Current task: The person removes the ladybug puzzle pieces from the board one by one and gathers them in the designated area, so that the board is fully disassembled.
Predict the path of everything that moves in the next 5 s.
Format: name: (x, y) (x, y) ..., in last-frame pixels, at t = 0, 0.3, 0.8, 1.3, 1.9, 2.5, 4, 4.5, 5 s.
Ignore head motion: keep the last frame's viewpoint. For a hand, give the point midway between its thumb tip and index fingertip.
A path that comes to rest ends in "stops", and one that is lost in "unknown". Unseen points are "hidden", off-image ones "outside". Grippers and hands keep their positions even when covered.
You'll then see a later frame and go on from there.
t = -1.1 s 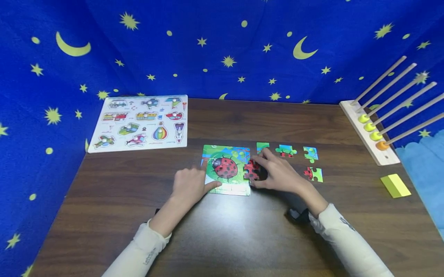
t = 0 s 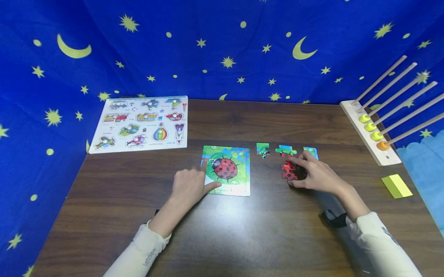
green and red ladybug head puzzle piece: (214, 168) (214, 168) (214, 168) (214, 168) (214, 168) (214, 168) (209, 167) (230, 168) (259, 170)
right hand: (287, 171) (284, 171) (259, 174) (223, 173) (210, 172) (210, 172) (216, 172) (233, 170) (262, 171)

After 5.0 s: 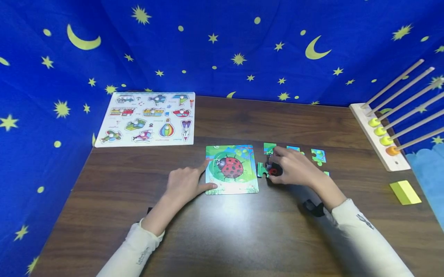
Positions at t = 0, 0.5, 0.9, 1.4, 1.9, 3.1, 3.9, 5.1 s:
left hand: (211, 173) (211, 173) (213, 173) (225, 185) stops
right hand: (269, 172) (272, 170) (255, 178) (245, 182) stops

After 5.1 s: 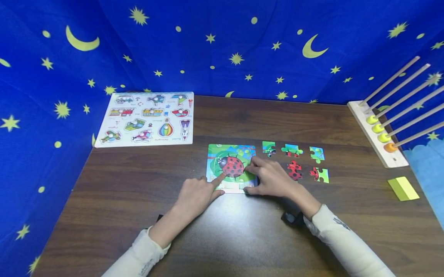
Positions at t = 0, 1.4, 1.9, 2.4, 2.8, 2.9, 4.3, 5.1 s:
light green corner puzzle piece: (247, 182) (248, 184) (247, 183) (247, 182) (247, 181) (248, 181) (327, 197) (325, 196)
left hand: (224, 184) (234, 189) (233, 189) (235, 188) (237, 184) (237, 184) (238, 184) (215, 181)
right hand: (243, 181) (243, 182) (245, 184) (243, 182) (243, 182) (243, 181) (322, 196) (254, 186)

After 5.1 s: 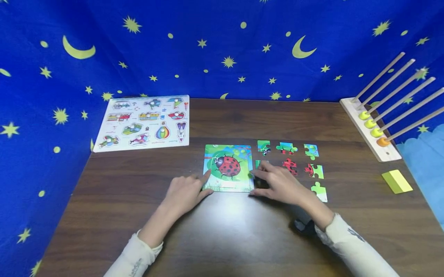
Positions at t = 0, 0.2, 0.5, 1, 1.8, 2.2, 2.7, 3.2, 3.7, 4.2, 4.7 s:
green grass edge puzzle piece: (228, 184) (228, 184) (228, 184) (226, 183) (225, 181) (231, 179) (278, 186) (290, 190) stops
right hand: (249, 184) (234, 182) (229, 183) (230, 183) (230, 181) (235, 178) (281, 186) (292, 190) (268, 185) (213, 178) (212, 178)

